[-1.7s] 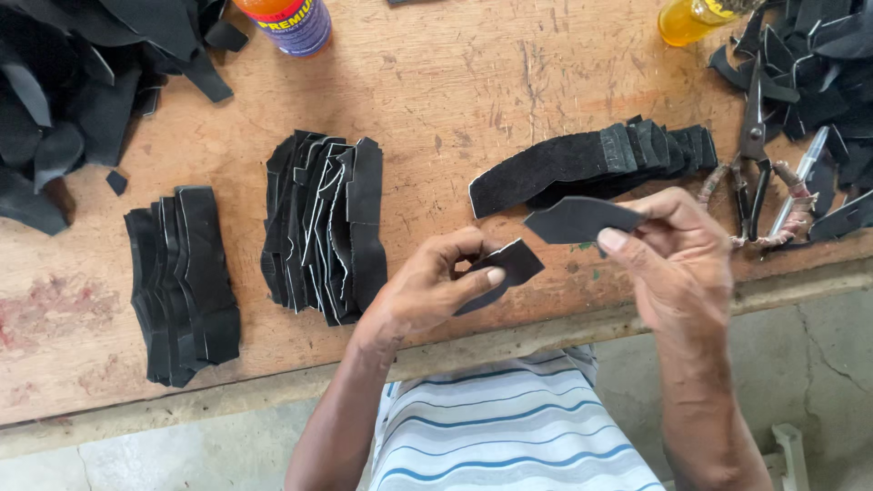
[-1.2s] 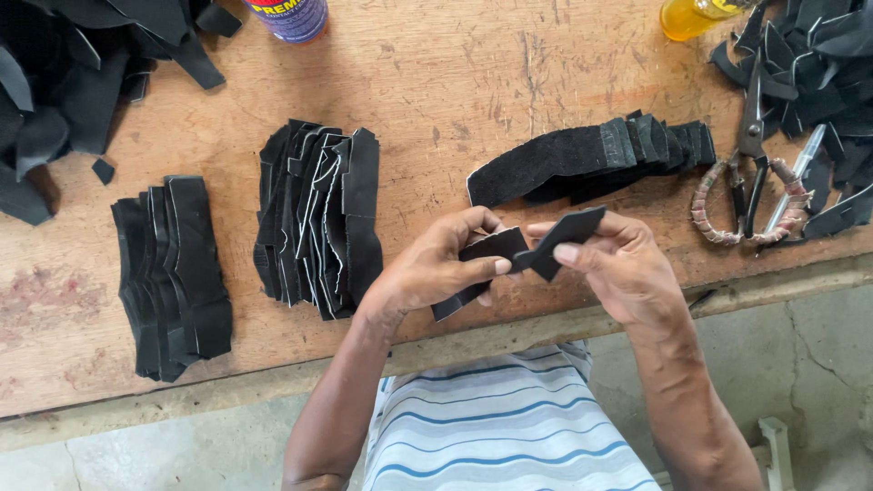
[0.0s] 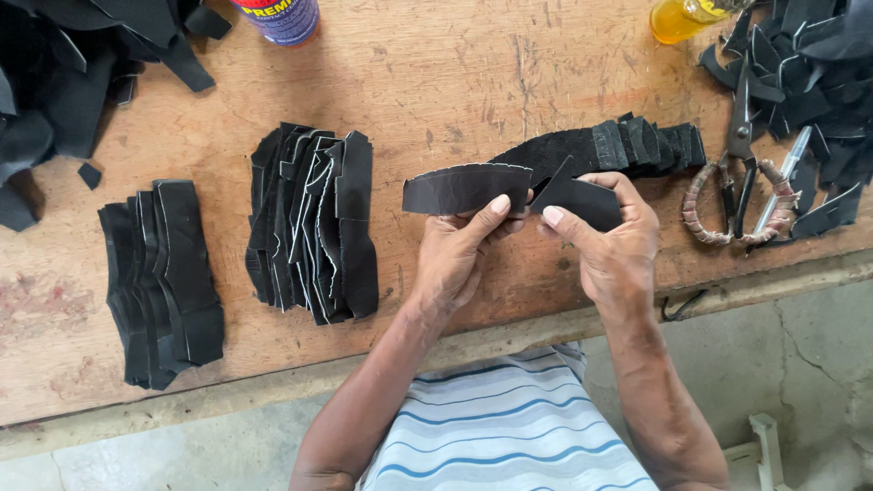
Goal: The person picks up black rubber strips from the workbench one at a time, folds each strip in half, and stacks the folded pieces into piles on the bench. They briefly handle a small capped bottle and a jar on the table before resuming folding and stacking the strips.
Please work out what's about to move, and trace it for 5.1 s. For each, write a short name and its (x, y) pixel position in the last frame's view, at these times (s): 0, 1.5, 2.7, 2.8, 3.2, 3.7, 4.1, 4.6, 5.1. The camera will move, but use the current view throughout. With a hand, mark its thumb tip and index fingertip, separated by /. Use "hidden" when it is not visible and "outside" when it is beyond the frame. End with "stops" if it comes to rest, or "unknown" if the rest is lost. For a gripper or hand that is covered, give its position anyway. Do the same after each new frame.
curved black strip with white edge: (467, 188) (466, 186) (466, 185) (466, 186) (465, 187) (469, 185) (467, 187) (465, 184) (484, 193)
pointed black piece: (578, 199) (573, 197) (569, 196) (569, 196) (570, 198) (568, 201) (568, 205) (562, 208) (584, 207)
left hand: (503, 201)/(507, 185) (494, 196)/(504, 192) (497, 199)/(506, 191) (501, 203)/(506, 191) (513, 218)/(513, 208) (511, 215)/(511, 199) (513, 210)/(511, 198) (513, 210)/(504, 197) (523, 277)/(519, 292)
right hand: (552, 209)/(572, 187) (545, 210)/(562, 184) (543, 209)/(558, 186) (542, 210)/(559, 185) (538, 211)/(553, 186) (537, 210)/(549, 189) (541, 211)/(547, 196) (538, 212)/(542, 196) (566, 203)/(566, 184)

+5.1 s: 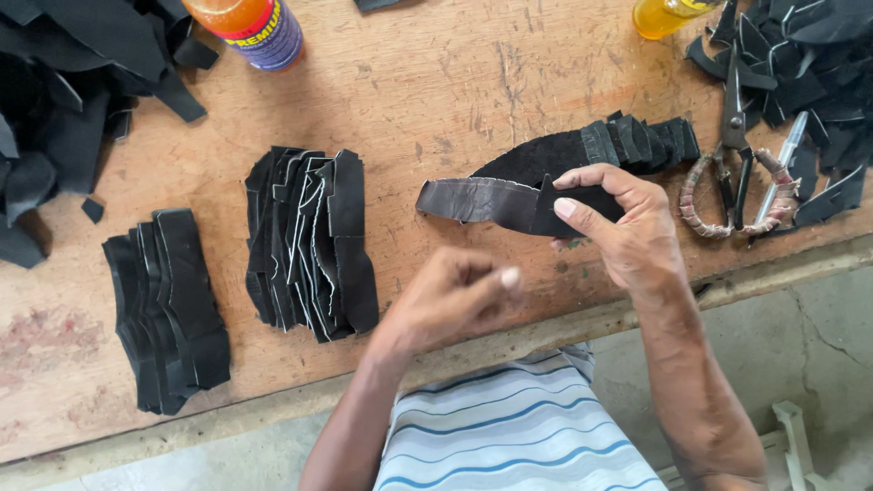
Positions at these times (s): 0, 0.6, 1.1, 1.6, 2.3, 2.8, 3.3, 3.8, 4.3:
curved black strip with white edge: (477, 200) (491, 236) (489, 232) (488, 228) (486, 225) (486, 220) (483, 229) stops
pointed black piece: (578, 209) (569, 235) (564, 229) (562, 224) (560, 224) (561, 219) (566, 216) (570, 225) (573, 220)
left hand: (521, 283)/(519, 297) (520, 245)/(524, 230) (520, 231)/(522, 225) (517, 228)/(517, 220) (517, 224)/(520, 217) (516, 218)/(520, 213) (517, 232)/(519, 222) (518, 237)/(520, 235) (521, 247)/(525, 222)
right hand: (560, 206)/(559, 187) (547, 238)/(545, 217) (541, 231)/(543, 212) (541, 230)/(543, 212) (537, 222)/(536, 208) (540, 215)/(539, 209) (549, 221)/(547, 198) (536, 232)/(541, 211) (552, 224)/(549, 204)

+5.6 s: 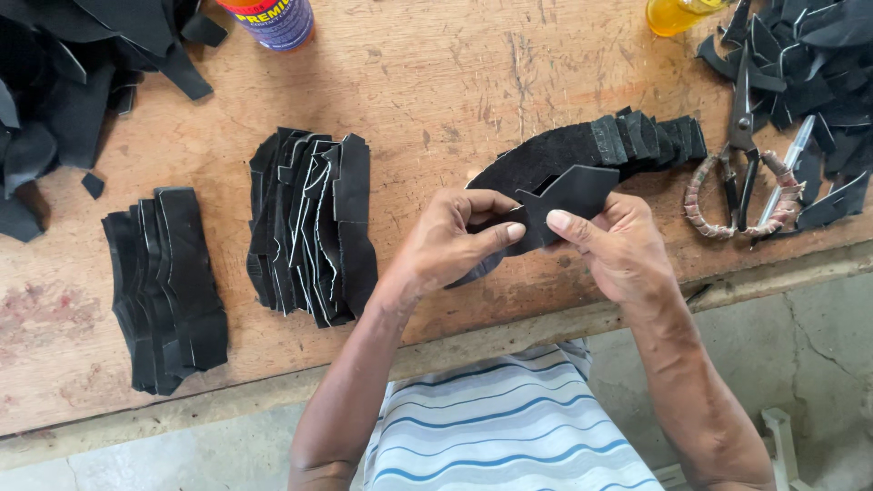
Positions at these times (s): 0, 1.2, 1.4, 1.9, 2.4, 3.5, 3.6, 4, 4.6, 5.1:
curved black strip with white edge: (488, 245) (372, 249) (366, 259) (360, 258) stops
pointed black piece: (567, 199) (367, 167) (357, 167) (346, 162) stops
long black strip: (533, 154) (533, 154) (533, 154) (533, 154) (523, 166) (457, 233) (458, 233) (461, 236) (485, 277) (477, 276)
small black square piece: hidden hidden hidden hidden hidden (527, 255) (527, 255) (547, 261) (570, 239) (552, 240)
left hand: (521, 232)/(523, 220) (365, 221)/(352, 201) (347, 224)/(322, 173) (416, 215)/(396, 173) (575, 162)/(577, 119) (527, 308)/(515, 230) (502, 269)/(503, 216) (501, 259)/(504, 211) (524, 261)/(525, 245) (516, 249)/(525, 237)
right hand: (562, 218)/(554, 209) (415, 269)/(407, 219) (381, 284)/(356, 218) (435, 261)/(423, 213) (625, 157)/(641, 109) (633, 160)/(647, 128) (618, 170)/(624, 148) (534, 278)/(540, 232) (571, 242)/(564, 223) (556, 236)/(552, 221)

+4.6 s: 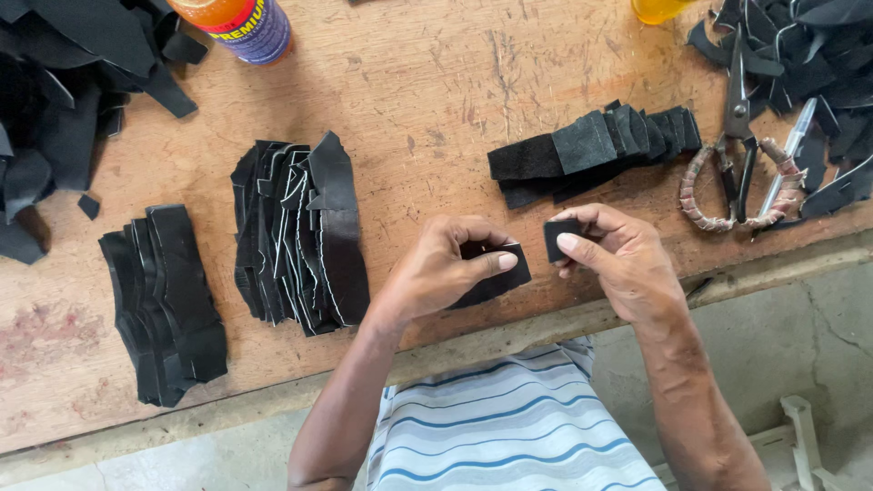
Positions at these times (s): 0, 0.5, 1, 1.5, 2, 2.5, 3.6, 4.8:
long black strip: (477, 280) (469, 279) (470, 282) (469, 283) (470, 284) (469, 287) (457, 272) (457, 272)
small black square piece: (562, 239) (543, 241) (537, 239) (535, 240) (534, 241) (533, 246) (530, 230) (531, 228)
left hand: (515, 263)/(517, 246) (507, 251)/(517, 238) (508, 257)/(518, 241) (510, 257)/(519, 245) (508, 258)/(518, 242) (509, 255)/(516, 249) (493, 345)/(505, 325) (369, 223)/(432, 230)
right hand: (565, 241)/(557, 222) (549, 236)/(543, 220) (544, 236)/(539, 218) (541, 238)/(537, 218) (540, 238)/(534, 221) (548, 234)/(533, 229) (582, 214)/(541, 221) (591, 208)/(546, 219)

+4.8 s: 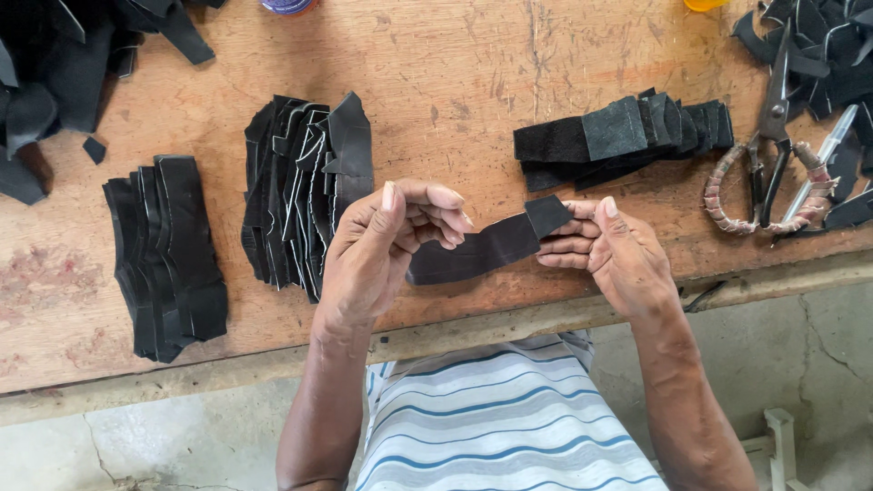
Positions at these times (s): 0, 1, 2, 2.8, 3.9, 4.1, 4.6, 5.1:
small black square piece: (547, 214) (609, 206) (555, 222) stops
glass jar of yellow glue: (705, 4) (705, 4) (705, 4) (705, 4) outside (556, 77) (479, 144) (463, 145)
glue-crusted conical lid: hidden hidden hidden hidden outside (620, 54) outside (525, 30)
left hand: (387, 190)/(451, 204) (518, 239)/(519, 228) (516, 230)/(528, 218) (514, 232)/(522, 207) (538, 213)/(520, 208) (568, 142)/(529, 50) (517, 185)/(495, 126) (491, 168)/(461, 98)
right hand: (611, 200)/(562, 208) (622, 199)/(613, 193) (567, 225)/(573, 199) (570, 223)/(574, 203) outside (579, 71)/outside outside (521, 84)/outside

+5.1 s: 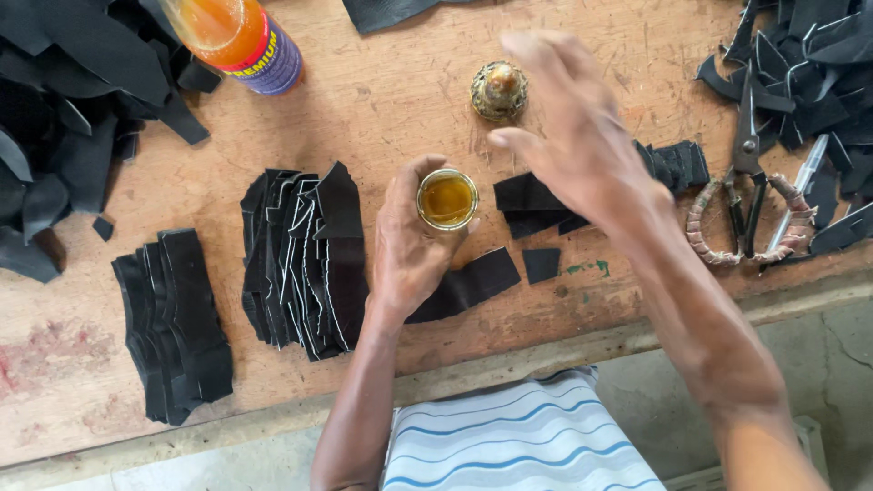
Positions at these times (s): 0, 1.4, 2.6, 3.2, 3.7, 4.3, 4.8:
small black square piece: (542, 265) (450, 283) (453, 265) (445, 259) (455, 274) (458, 269) (505, 270)
left hand: (476, 219)/(441, 158) (459, 289)/(450, 280) (447, 266)/(455, 250) (438, 259)/(444, 245) (454, 275)/(459, 259) (456, 273)/(457, 256) (507, 269)/(497, 263)
right hand: (498, 139)/(509, 43) (485, 237)/(449, 194) (483, 329)/(456, 262) (487, 299)/(465, 257) (486, 291)/(456, 244) (543, 304)/(522, 290) (592, 261)/(600, 226)

